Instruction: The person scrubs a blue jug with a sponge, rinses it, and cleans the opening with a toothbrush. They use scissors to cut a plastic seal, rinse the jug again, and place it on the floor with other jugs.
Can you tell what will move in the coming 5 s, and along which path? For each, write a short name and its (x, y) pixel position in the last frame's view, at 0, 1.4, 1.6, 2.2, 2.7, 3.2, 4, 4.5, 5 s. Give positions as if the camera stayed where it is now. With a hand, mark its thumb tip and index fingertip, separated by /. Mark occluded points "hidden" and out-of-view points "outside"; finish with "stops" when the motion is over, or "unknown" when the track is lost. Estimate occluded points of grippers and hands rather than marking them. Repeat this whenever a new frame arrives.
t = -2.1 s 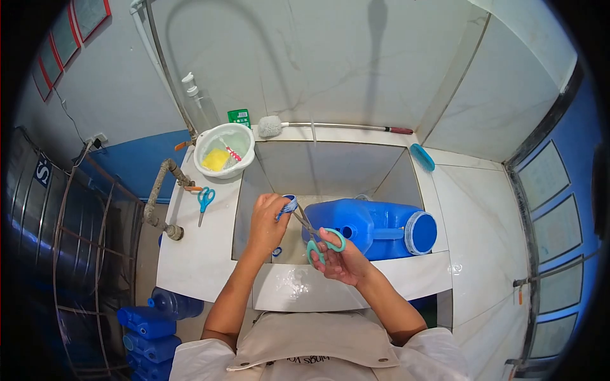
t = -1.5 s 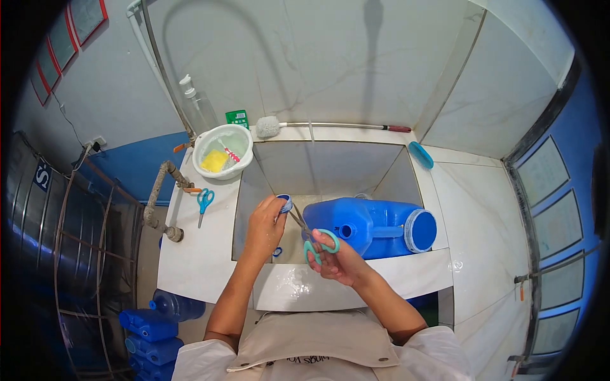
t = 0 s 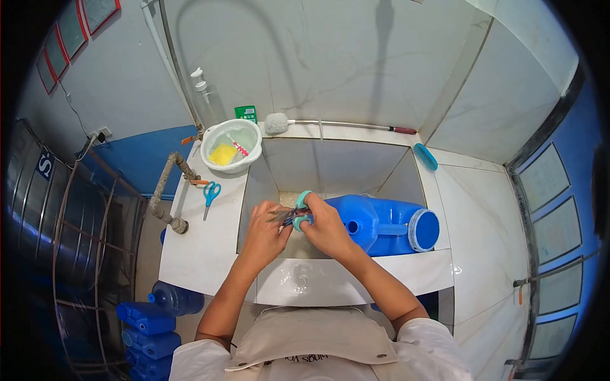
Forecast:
large blue plastic jug: (374, 226) (374, 227) (344, 226) (300, 231) (306, 229) stops
large round blue lid: (425, 230) (425, 229) (403, 226) (324, 233) (326, 235) (277, 226) (300, 223) (282, 197) (258, 156)
small blue cap: (286, 217) (225, 229) stops
mint-green handled scissors: (295, 212) (449, 217) (431, 218) (289, 178) (324, 209) (299, 235) (310, 193) (308, 157) (381, 133)
large blue-white plastic seal: (414, 230) (413, 228) (414, 231) (323, 210) (311, 220) (267, 199) (290, 201) (271, 187) (326, 152)
small blue-white plastic seal: (289, 218) (303, 212) hidden hidden hidden hidden hidden hidden hidden
left hand: (292, 226)/(292, 215) (379, 214)/(382, 203) (400, 221)/(402, 208) (314, 243)/(301, 241) (313, 228)/(301, 222) (269, 203)/(266, 194) (297, 203)/(292, 192) (288, 201)/(281, 191) (264, 178)/(259, 164)
right hand: (302, 221)/(305, 206) (447, 214)/(441, 220) (425, 219)/(419, 219) (286, 175)/(281, 180) (320, 210)/(324, 200) (305, 231)/(300, 255) (318, 200)/(321, 184) (307, 167)/(311, 155) (378, 138)/(386, 135)

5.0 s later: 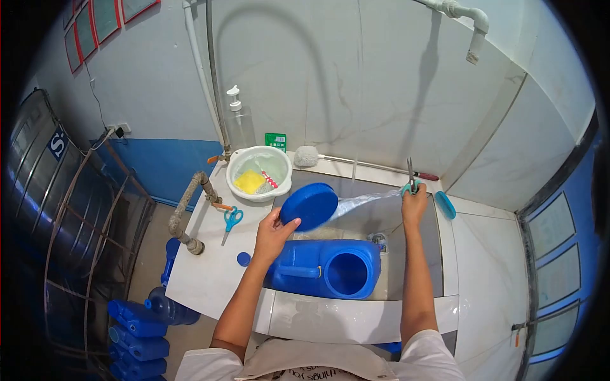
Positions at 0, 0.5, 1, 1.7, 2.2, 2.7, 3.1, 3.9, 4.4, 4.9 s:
large round blue lid: (309, 207) (228, 196) (197, 236) (299, 213) (340, 206) (333, 206) (313, 205) (353, 193) (356, 179) (353, 185)
mint-green handled scissors: (412, 183) (314, 227) (257, 229) stops
yellow sponge: (250, 182) (250, 182) (244, 181) (300, 198) (334, 177) (299, 194) (250, 179) stops
left hand: (300, 220)/(295, 204) (249, 210)/(243, 198) (205, 250)/(208, 234) (310, 224)/(316, 210) (312, 190)/(334, 193) (296, 193)/(313, 193) (287, 194)/(306, 192) (349, 171)/(351, 176) (339, 202)/(345, 195) (347, 175)/(345, 180)
right hand: (409, 188)/(417, 186) (312, 231)/(315, 219) (241, 181)/(240, 171) (297, 195)/(299, 190) (337, 187)/(340, 183) (309, 195)/(312, 188) (293, 150)/(294, 152) (352, 154)/(348, 157) (352, 154)/(349, 156) (351, 149)/(347, 151)

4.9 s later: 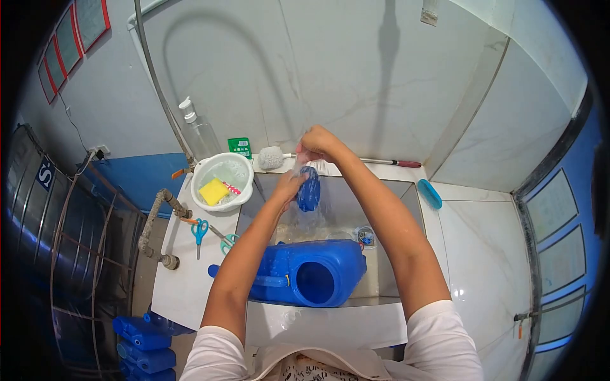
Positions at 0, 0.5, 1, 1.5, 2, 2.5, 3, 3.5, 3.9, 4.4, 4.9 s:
large blue plastic jug: (300, 273) (300, 273) (300, 273) (300, 273) (300, 273) (300, 273) (316, 249) (308, 235) (318, 234) (334, 227) (336, 230)
large round blue lid: (308, 189) (309, 174) (321, 175) (330, 172) (373, 220) (421, 226) (459, 247) stops
small blue cap: (213, 271) (213, 271) (211, 270) (275, 235) (337, 199) hidden hidden hidden hidden hidden hidden
left hand: (308, 175)/(307, 181) (298, 197)/(301, 186) (222, 277)/(217, 265) (307, 174)/(313, 175) (339, 195)/(343, 196) (324, 242)/(334, 217) (305, 254)/(296, 247) (291, 225)/(288, 234) (305, 224)/(292, 219) (325, 202)/(318, 187) (325, 207)/(325, 191)
right hand: (303, 148)/(300, 150) (321, 199)/(313, 192) (326, 206)/(314, 197) (337, 198)/(327, 189) (388, 220)/(384, 215) (417, 252)/(414, 242) (350, 176)/(347, 173) (312, 170)/(308, 174) (311, 168)/(308, 172) (308, 163)/(303, 166) (313, 165)/(310, 169)

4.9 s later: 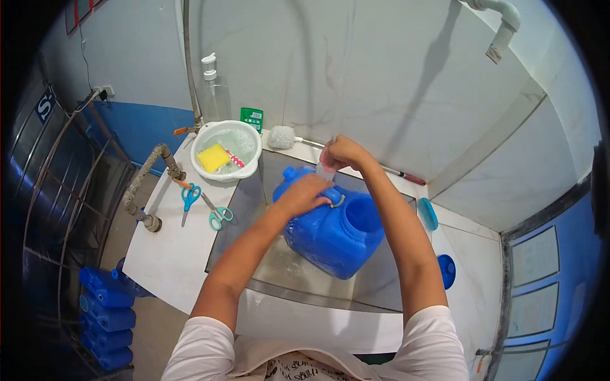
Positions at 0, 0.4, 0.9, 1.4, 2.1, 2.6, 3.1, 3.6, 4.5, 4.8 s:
large blue plastic jug: (329, 226) (306, 224) (321, 220) (322, 230) (260, 160) (232, 146) (248, 139) (268, 172) (317, 187) (322, 227)
left hand: (331, 202)/(336, 186) (313, 202)/(297, 206) (322, 194)/(308, 197) (284, 226)/(288, 219) (142, 255)/(170, 250) (112, 254)/(142, 240) (133, 245)/(155, 232) (92, 243)/(123, 177) (329, 158)/(301, 114) (330, 231)/(326, 211)
right hand: (330, 156)/(325, 159) (327, 153)/(322, 156) (324, 146)/(320, 150) (318, 214)/(324, 191) (305, 56)/(326, 57) (298, 38)/(328, 45) (315, 37)/(338, 43) (387, 200)/(383, 185) (420, 211)/(417, 204) (345, 210)/(354, 187)

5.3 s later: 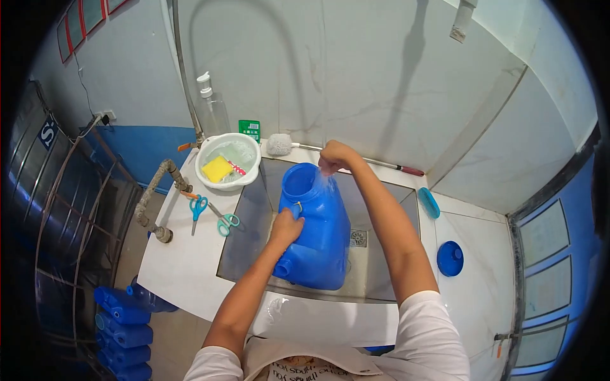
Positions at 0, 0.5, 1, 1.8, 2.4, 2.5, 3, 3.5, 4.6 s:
large blue plastic jug: (314, 229) (316, 227) (308, 232) (270, 164) (236, 195) (212, 160) (229, 158) (300, 178) hidden
left hand: (303, 218)/(291, 215) (314, 199)/(310, 198) (294, 205)/(292, 205) (233, 242)/(254, 241) (151, 279)/(171, 265) (129, 267)/(155, 252) (141, 259)/(160, 245) (148, 191)/(162, 127) (171, 170)/(178, 172)
right hand: (327, 164)/(325, 166) (318, 151)/(314, 157) (307, 206)/(304, 183) (291, 47)/(304, 36) (280, 80)/(299, 72) (283, 48)/(305, 47) (286, 54)/(309, 55) (391, 190)/(387, 176) unknown

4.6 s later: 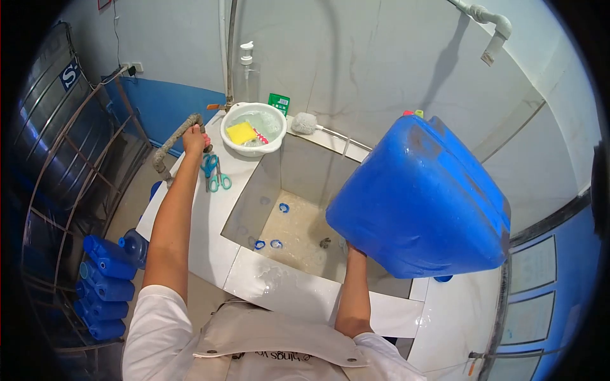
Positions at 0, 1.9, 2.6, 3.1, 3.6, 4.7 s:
large blue plastic jug: hidden (420, 177) (370, 221) (347, 215) (283, 200) (307, 195)
teal scrub brush: (434, 210) (434, 210) (434, 210) (432, 200) hidden (385, 203)
left hand: (198, 123)/(204, 127) (285, 145)/(280, 132) (366, 214)/(374, 193) (325, 211)/(317, 203) (206, 240)/(201, 225) (247, 208)/(247, 197)

